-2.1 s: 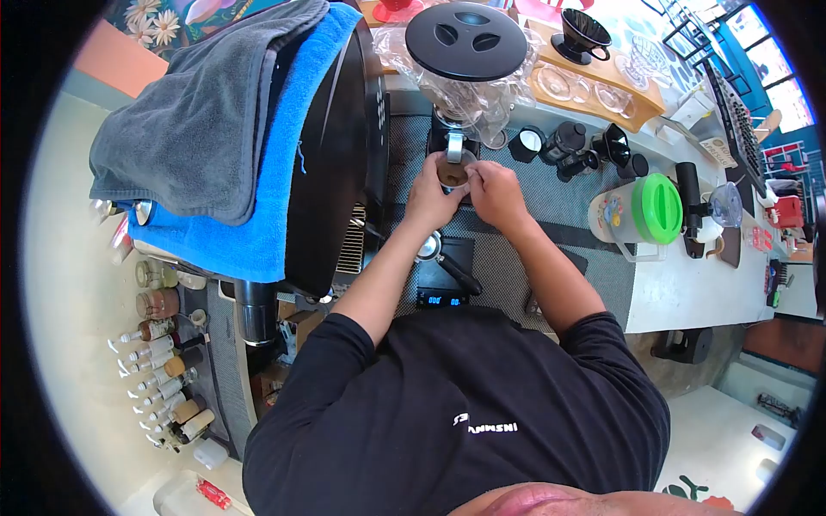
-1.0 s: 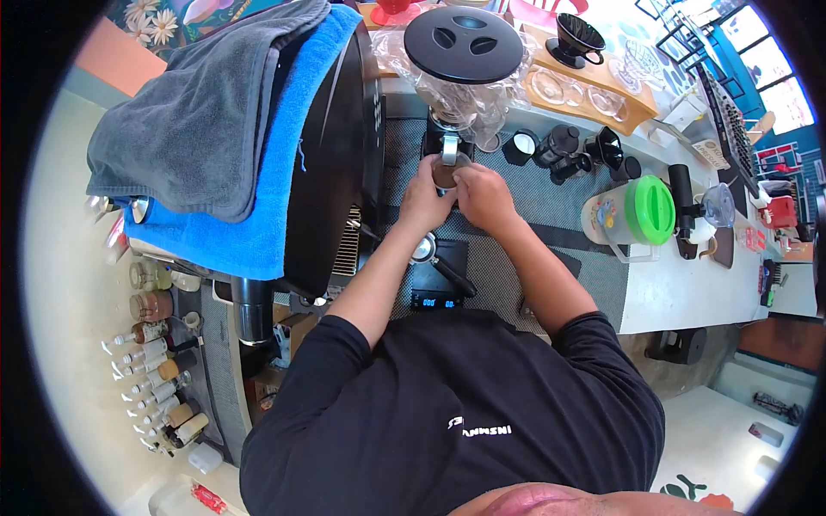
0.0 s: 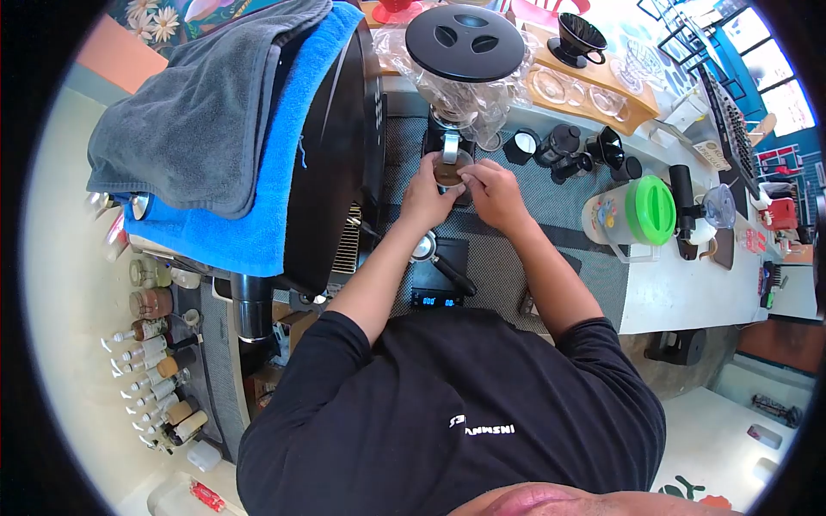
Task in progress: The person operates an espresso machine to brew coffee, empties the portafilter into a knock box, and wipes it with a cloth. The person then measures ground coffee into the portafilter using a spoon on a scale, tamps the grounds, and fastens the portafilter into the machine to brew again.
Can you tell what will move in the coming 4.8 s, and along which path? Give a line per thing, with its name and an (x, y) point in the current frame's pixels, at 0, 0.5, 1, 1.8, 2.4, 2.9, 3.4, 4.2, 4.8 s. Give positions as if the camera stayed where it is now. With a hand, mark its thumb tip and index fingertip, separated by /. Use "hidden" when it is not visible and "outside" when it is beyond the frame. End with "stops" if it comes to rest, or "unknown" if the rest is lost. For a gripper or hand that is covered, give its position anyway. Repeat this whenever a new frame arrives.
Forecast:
metal spoon: (460, 174) (463, 173) (460, 170) (472, 173) (440, 239) (436, 245) (451, 173) (461, 173) (465, 172)
left hand: (460, 189)/(436, 156) (459, 188)/(436, 155) (460, 188)/(435, 154) (448, 218)/(409, 170) (396, 257)/(391, 233) (396, 258)/(389, 235) (461, 202)/(417, 160) (461, 190)/(427, 155) (459, 192)/(424, 155)
right hand: (469, 178)/(465, 173) (473, 170)/(468, 168) (467, 172)/(465, 169) (488, 168)/(481, 170) (458, 239)/(453, 236) (453, 240)/(447, 239) (464, 180)/(455, 173) (469, 177)/(466, 168) (481, 164)/(475, 166)

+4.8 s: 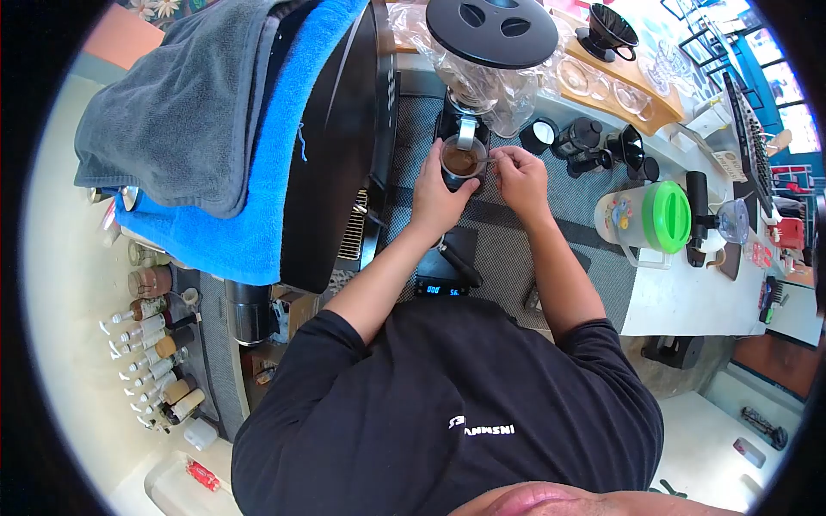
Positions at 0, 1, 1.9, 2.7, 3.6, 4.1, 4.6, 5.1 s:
metal spoon: (480, 160) (446, 233) (477, 171) (484, 160) (451, 229) (446, 231) (443, 233) (476, 163)
left hand: (472, 181)/(437, 140) (403, 266)/(396, 221) (452, 226)/(420, 181) (460, 187)/(431, 147) (402, 242)/(396, 214) (398, 244)/(395, 217) unknown
right hand: (497, 154)/(491, 154) (461, 230)/(455, 227) (503, 174)/(501, 168) (502, 151)/(495, 153) (474, 224)/(467, 224) (462, 230)/(456, 228) (467, 225)/(458, 226) (494, 170)/(490, 163)

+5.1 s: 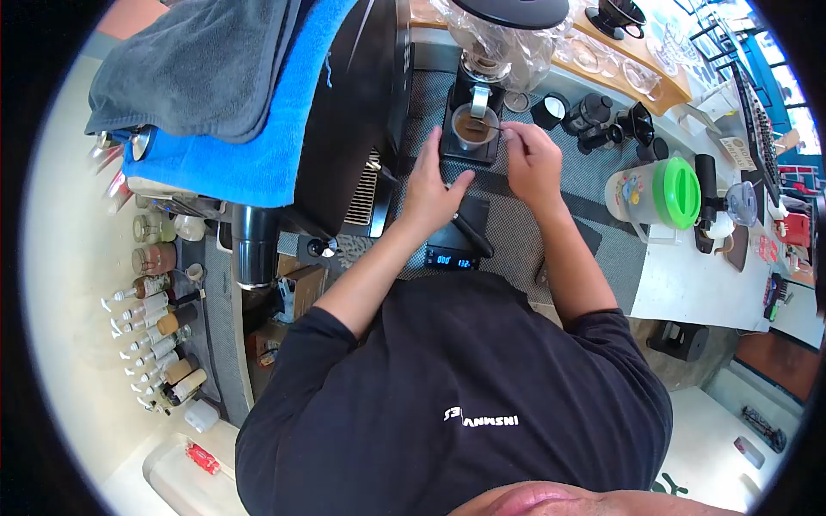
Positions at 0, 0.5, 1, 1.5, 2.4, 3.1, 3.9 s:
metal spoon: (490, 126) (490, 130) (497, 132) (468, 194) (462, 200) stops
left hand: (469, 174)/(434, 127) (480, 142)/(451, 101) (457, 165)/(443, 123) (415, 225)/(409, 179) unknown
right hand: (508, 133)/(504, 126) (503, 125)/(498, 126) (518, 128)/(508, 128) (492, 190)/(483, 190) (478, 196)/(472, 195) (481, 193)/(474, 189) (486, 190)/(477, 189)

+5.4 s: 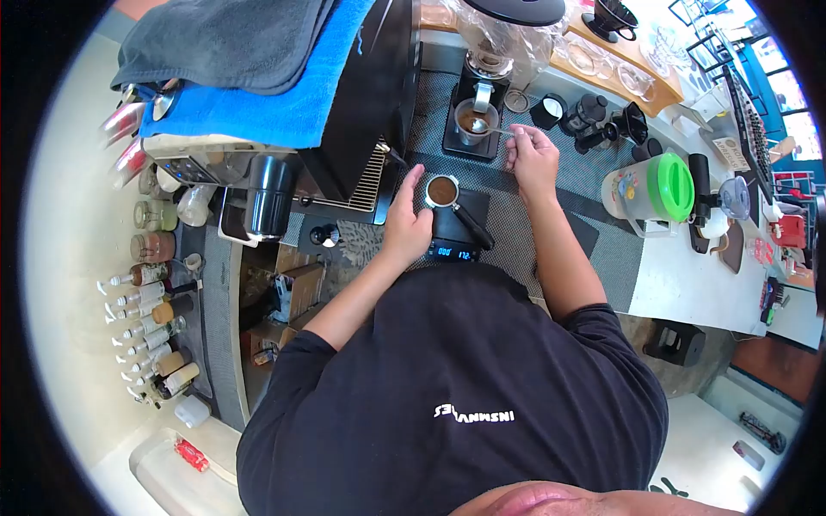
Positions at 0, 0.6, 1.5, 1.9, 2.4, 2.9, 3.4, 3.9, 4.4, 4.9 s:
metal spoon: (494, 129) (466, 187) (471, 184) (468, 187) (475, 181) (476, 183) (469, 190) (489, 120) (482, 117) (490, 121)
left hand: (423, 208)/(418, 166) (417, 215)/(411, 173) (414, 217)/(407, 175) (417, 215)/(410, 173) (419, 212)/(413, 171) (419, 212)/(413, 173) (417, 213)/(409, 171) (418, 224)/(416, 179) (402, 234)/(397, 189) (402, 231)/(399, 188)
right hand: (518, 128)/(510, 127) (483, 186)/(479, 184) (492, 183)/(484, 181) (486, 184)/(480, 183) (496, 176)/(488, 177) (499, 179)/(490, 178) (483, 187)/(476, 182) (501, 124)/(500, 117) (490, 121)/(489, 116) (508, 120)/(506, 116)

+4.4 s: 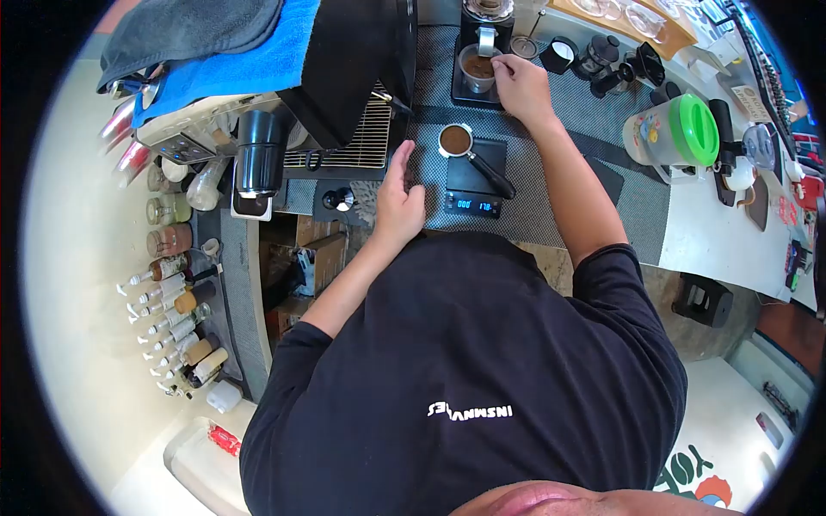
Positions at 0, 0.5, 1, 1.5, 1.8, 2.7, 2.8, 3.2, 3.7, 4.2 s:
metal spoon: (488, 62) (497, 65) (489, 96) (479, 129) (478, 135) (485, 129) (485, 126) (502, 64) (496, 71) (496, 71)
left hand: (415, 187)/(406, 141) (415, 184)/(408, 139) (416, 183)/(406, 137) (414, 185)/(404, 139) (413, 188)/(402, 142) (412, 184)/(398, 139) (412, 185)/(398, 140) (413, 187)/(400, 141) (396, 217)/(393, 201) (404, 217)/(401, 203)
right hand: (497, 63)/(494, 59) (515, 61)/(513, 58) (514, 93)/(506, 92) (499, 130)/(492, 126) (495, 136)/(488, 133) (509, 128)/(501, 126) (511, 125)/(502, 123) (523, 70)/(518, 66) (503, 100)/(510, 90) (470, 175)/(482, 172)

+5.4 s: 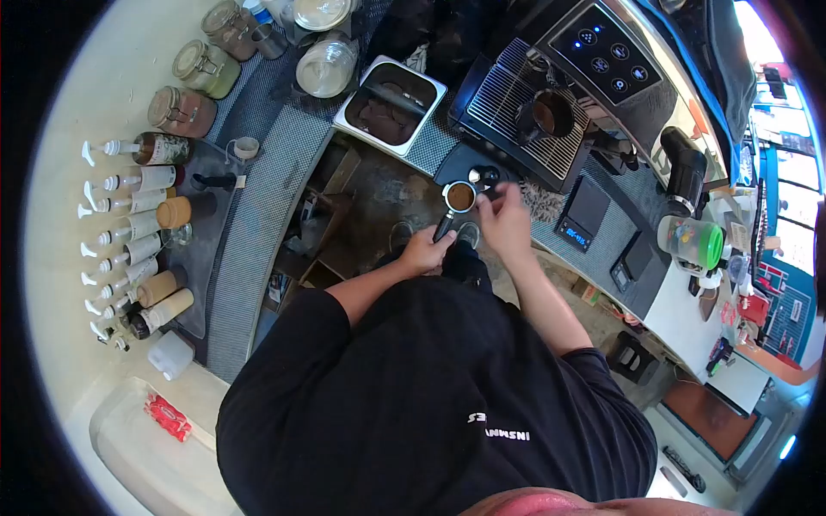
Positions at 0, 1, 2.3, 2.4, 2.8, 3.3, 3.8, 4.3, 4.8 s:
portafilter with black handle: (450, 213) (448, 212) (449, 213) (449, 214) (449, 213) (445, 212) (449, 212) (443, 211) (414, 213)
metal tamper with black handle: (484, 177) (460, 195) (461, 195) (461, 195) (461, 196) (461, 194) (463, 196) (460, 192) (489, 183)
left hand: (454, 232)/(446, 244) (453, 224)/(439, 238) (454, 226)/(444, 236) (455, 226)/(444, 236) (454, 226)/(444, 236) (451, 222)/(442, 235) (452, 218)/(443, 237) (447, 216)/(435, 236) (407, 242)/(395, 244)
right hand: (476, 200)/(491, 192) (461, 204)/(469, 189) (459, 202)/(465, 186) (458, 202)/(464, 186) (455, 204)/(459, 191) (467, 203)/(470, 199) (473, 206)/(461, 191) (455, 198)/(469, 193) (482, 173)/(490, 191)

